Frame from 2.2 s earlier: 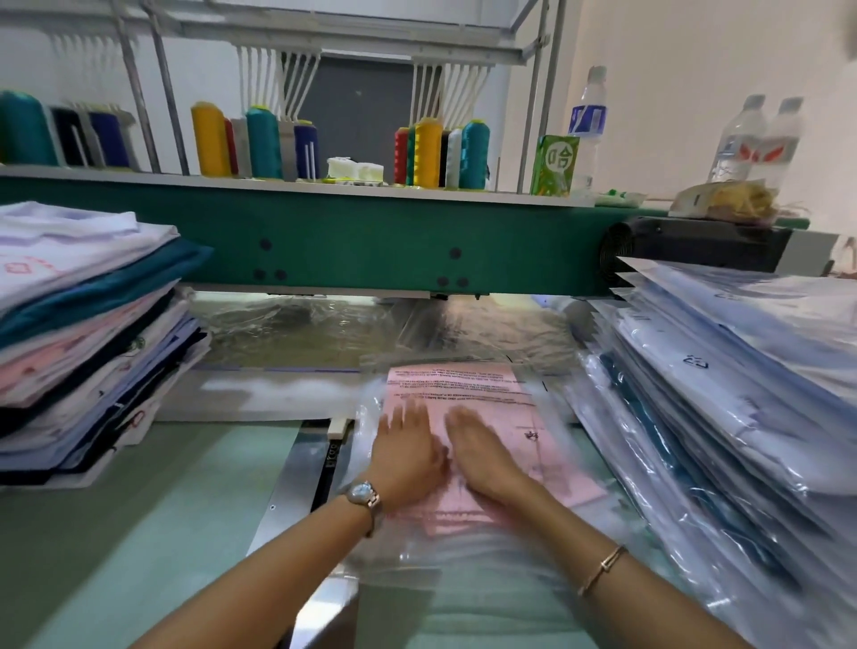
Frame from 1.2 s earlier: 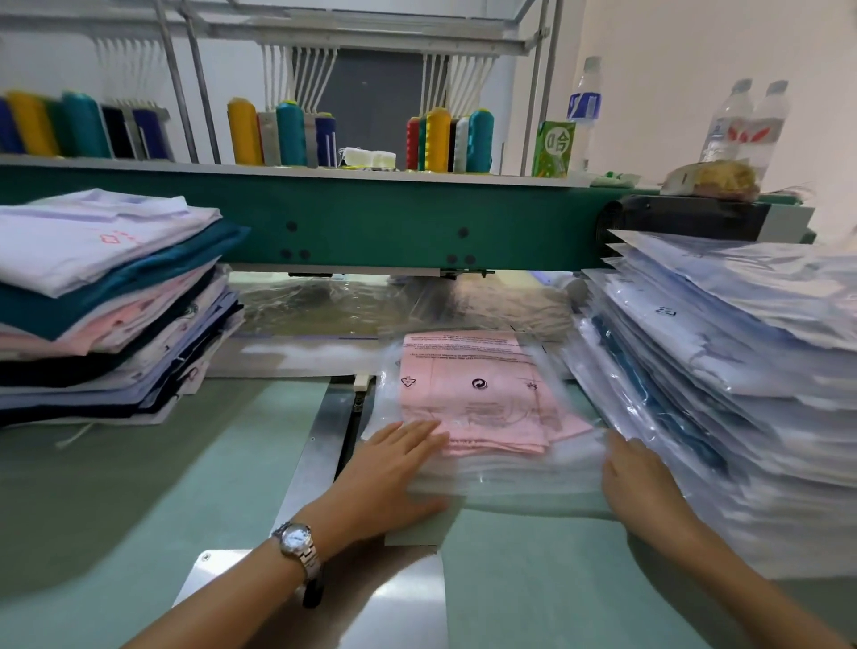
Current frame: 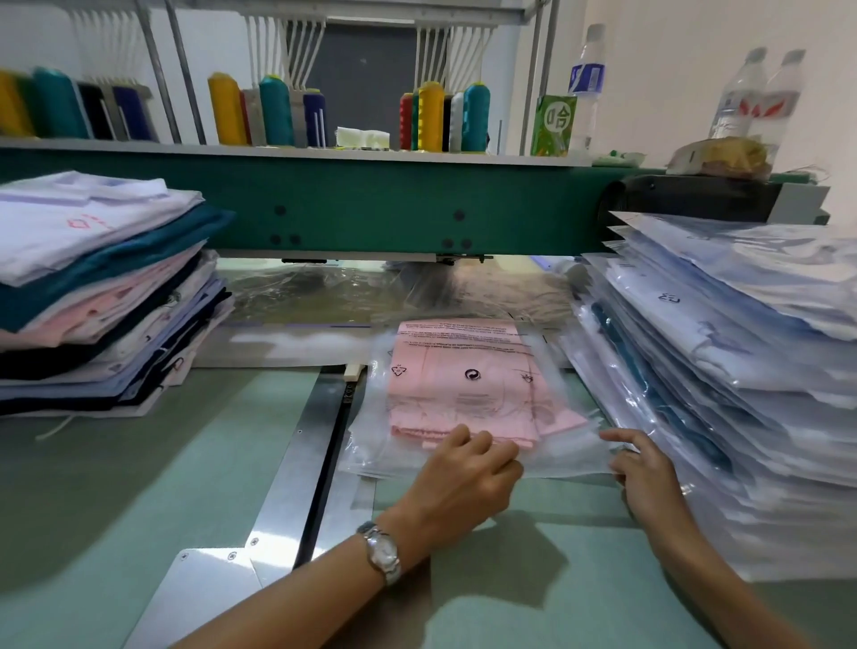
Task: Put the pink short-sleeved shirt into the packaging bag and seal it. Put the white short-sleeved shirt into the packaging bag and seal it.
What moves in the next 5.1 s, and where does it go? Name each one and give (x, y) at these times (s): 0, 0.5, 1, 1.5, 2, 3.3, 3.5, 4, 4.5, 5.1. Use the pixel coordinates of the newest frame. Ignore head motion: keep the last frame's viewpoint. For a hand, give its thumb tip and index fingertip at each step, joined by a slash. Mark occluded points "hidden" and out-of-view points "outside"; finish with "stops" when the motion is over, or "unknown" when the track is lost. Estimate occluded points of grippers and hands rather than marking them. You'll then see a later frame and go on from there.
clear zip bag with pink shirt: (470, 397) (463, 392) (460, 389) (463, 390) (462, 389) outside outside outside (657, 224) (657, 224)
left hand: (498, 467)/(496, 478) (378, 457)/(366, 471) (355, 459)/(340, 457) (373, 390)/(367, 390) (373, 391)/(387, 381) (635, 172)/(648, 141) (731, 189)/(726, 172) (753, 252)/(686, 228) (563, 302)/(574, 282) (351, 407)/(379, 394)
right hand: (615, 467)/(596, 439) (613, 470)/(594, 449) (610, 461)/(597, 435) (562, 400)/(564, 404) (559, 394)/(550, 394) outside outside outside (745, 199)/(752, 221) (416, 424)/(414, 415)

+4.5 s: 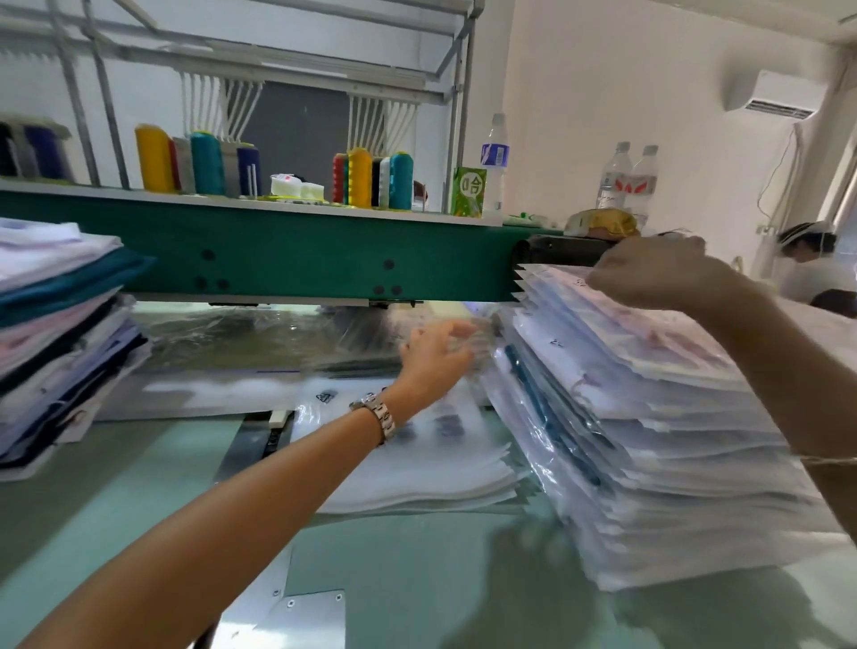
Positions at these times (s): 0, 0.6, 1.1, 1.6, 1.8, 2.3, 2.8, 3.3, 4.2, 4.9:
clear zip packaging bag: (408, 452) (408, 452) (388, 442) (385, 441) (384, 441) (377, 436) (365, 431) (366, 430) (357, 429) (367, 426)
left hand: (467, 349)/(476, 330) (268, 456)/(298, 441) (272, 479)/(290, 472) (296, 474)/(298, 473) (297, 477)/(299, 469) (296, 472)/(295, 474) (259, 452)/(263, 454) (240, 444)/(243, 450) (249, 452)/(253, 455) (356, 514)/(368, 481)
right hand: (591, 269)/(600, 284) (335, 469)/(334, 461) (316, 483)/(316, 479) (316, 483)/(313, 478) (318, 474)/(313, 473) (301, 479)/(305, 475) (404, 467)/(406, 463) (472, 455)/(471, 454) (354, 459)/(351, 453) (372, 456)/(363, 454)

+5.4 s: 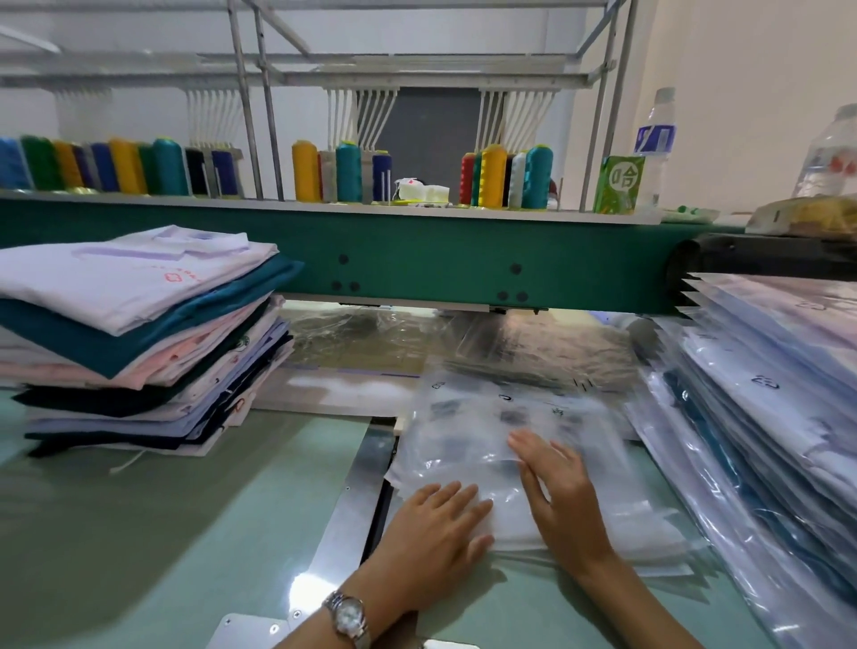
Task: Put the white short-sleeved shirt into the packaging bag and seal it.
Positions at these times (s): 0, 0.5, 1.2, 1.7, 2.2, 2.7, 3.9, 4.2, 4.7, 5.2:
clear zip packaging bag: (509, 458) (511, 457) (490, 454) (359, 440) (359, 440) (359, 440) (359, 440) (359, 440) (359, 440) (519, 489)
white short-sleeved shirt: (137, 270) (137, 270) (105, 259) (104, 210) (78, 267) (150, 313) (446, 403) (553, 446) (692, 505) (687, 527)
left hand: (488, 533)/(491, 498) (240, 367)/(247, 329) (108, 291)/(111, 275) (65, 139)/(61, 169) (211, 221)/(196, 215) (128, 275)/(70, 270) (445, 380)/(445, 363) (566, 448)/(562, 401) (479, 515)/(482, 481) (446, 471)/(457, 474)
right hand: (522, 466)/(508, 440) (522, 503)/(505, 477) (504, 529)/(492, 487) (331, 381)/(313, 359) (298, 253)/(275, 282) (245, 326)/(282, 275) (412, 336)/(423, 349) (539, 387)/(537, 393) (659, 423)/(687, 454) (654, 467)/(690, 513)

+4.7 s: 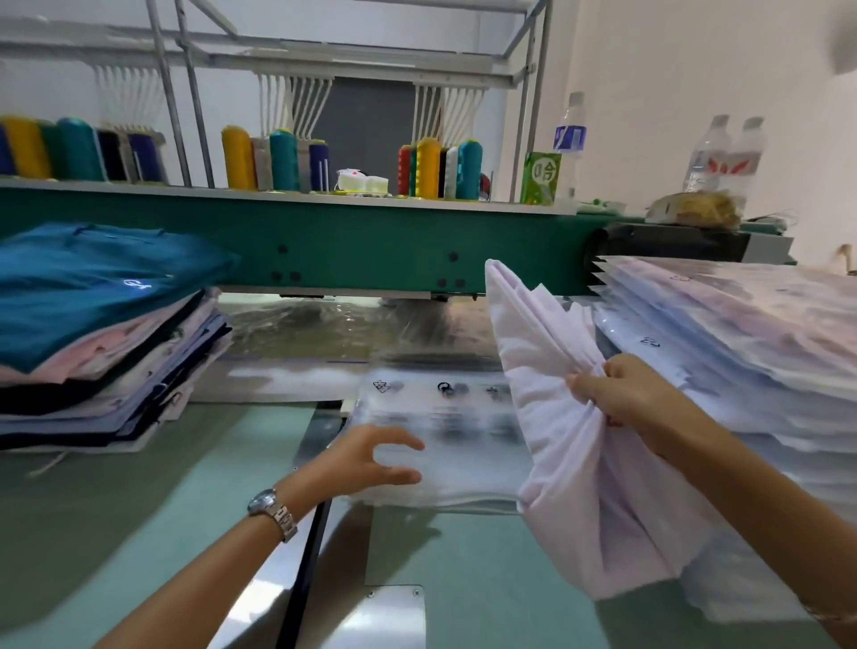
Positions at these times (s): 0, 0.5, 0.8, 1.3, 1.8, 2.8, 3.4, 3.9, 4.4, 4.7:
clear zip packaging bag: (453, 435) (447, 434) (427, 441) (449, 410) (454, 403) hidden (409, 382) (432, 402) stops
white short-sleeved shirt: (592, 442) (585, 458) (565, 483) (577, 511) (598, 504) hidden (463, 414) (465, 425) (461, 423) (455, 424)
left hand: (422, 476)/(424, 447) (392, 443)/(402, 445) (391, 455)/(418, 438) (363, 424)/(429, 378) (409, 400)/(471, 356) unknown
right hand: (568, 380)/(588, 401) (562, 414)/(589, 448) (559, 464)/(574, 490) (565, 497)/(587, 520) (546, 451)/(574, 460) unknown

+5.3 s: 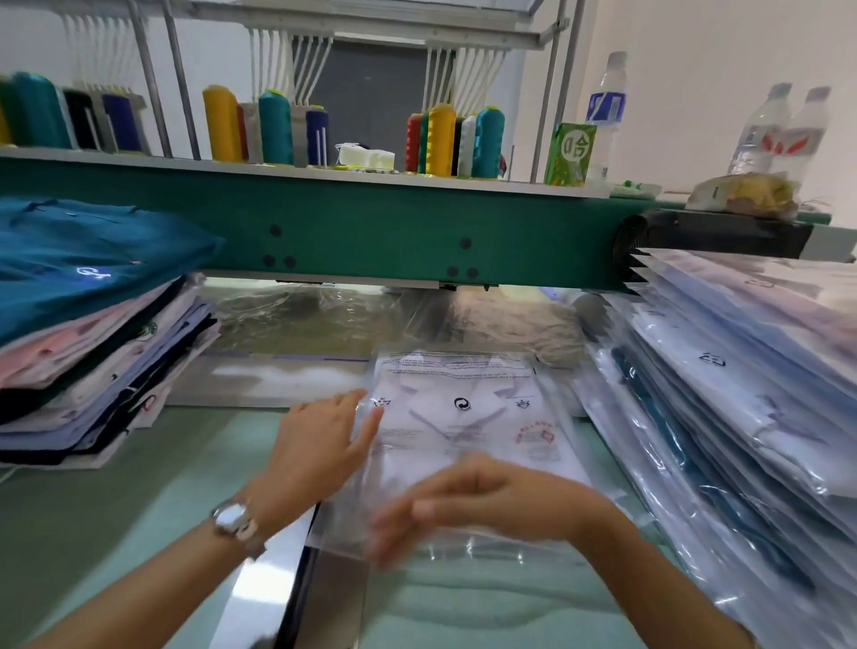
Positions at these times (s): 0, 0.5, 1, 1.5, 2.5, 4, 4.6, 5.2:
white short-sleeved shirt: (465, 435) (464, 447) (460, 450) (463, 451) (464, 445) (472, 454) (466, 450) (461, 447)
left hand: (381, 403)/(367, 383) (435, 381)/(428, 348) (438, 386)/(425, 362) (413, 372)/(381, 360) (426, 458)/(414, 419) (457, 546)/(461, 553) (317, 539)/(308, 549) (347, 431)/(337, 428)
right hand: (414, 509)/(375, 507) (434, 366)/(432, 344) (455, 378)/(458, 364) (507, 383)/(522, 375) (562, 459)/(569, 446) (626, 526)/(604, 499) (633, 536)/(608, 507) (556, 450)/(569, 440)

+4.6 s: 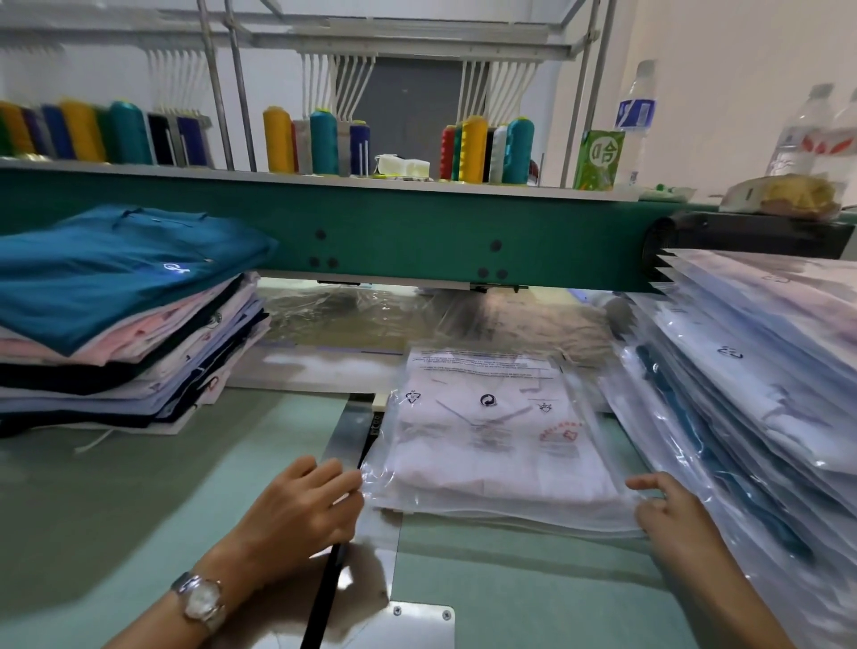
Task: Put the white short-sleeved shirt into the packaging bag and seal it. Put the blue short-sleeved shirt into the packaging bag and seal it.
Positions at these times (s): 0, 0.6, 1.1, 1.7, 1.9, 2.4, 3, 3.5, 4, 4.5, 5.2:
clear zip packaging bag: (490, 436) (486, 437) (485, 436) (472, 353) (530, 296) outside outside outside stops
white short-sleeved shirt: (489, 431) (486, 432) (485, 430) (473, 342) (531, 285) outside outside outside stops
clear zip packaging bag: hidden hidden hidden (514, 452) (514, 452) (514, 452) (514, 452) (514, 452) (514, 452) (491, 442) (491, 446)
left hand: (355, 501)/(347, 509) (381, 413)/(372, 411) (388, 416)/(402, 407) (371, 306)/(386, 280) (406, 222)/(434, 212) (812, 205)/(848, 207) (824, 292)/(829, 308) (733, 290)/(713, 267) (478, 413)/(500, 404) (369, 469)/(383, 451) (384, 460)/(382, 457)
right hand: (649, 520)/(625, 492) (576, 438)/(590, 431) (574, 435)/(556, 411) (586, 301)/(569, 284) (676, 202)/(660, 206) outside outside outside (495, 406)/(483, 365) (434, 488)/(441, 478) (388, 477)/(391, 462)

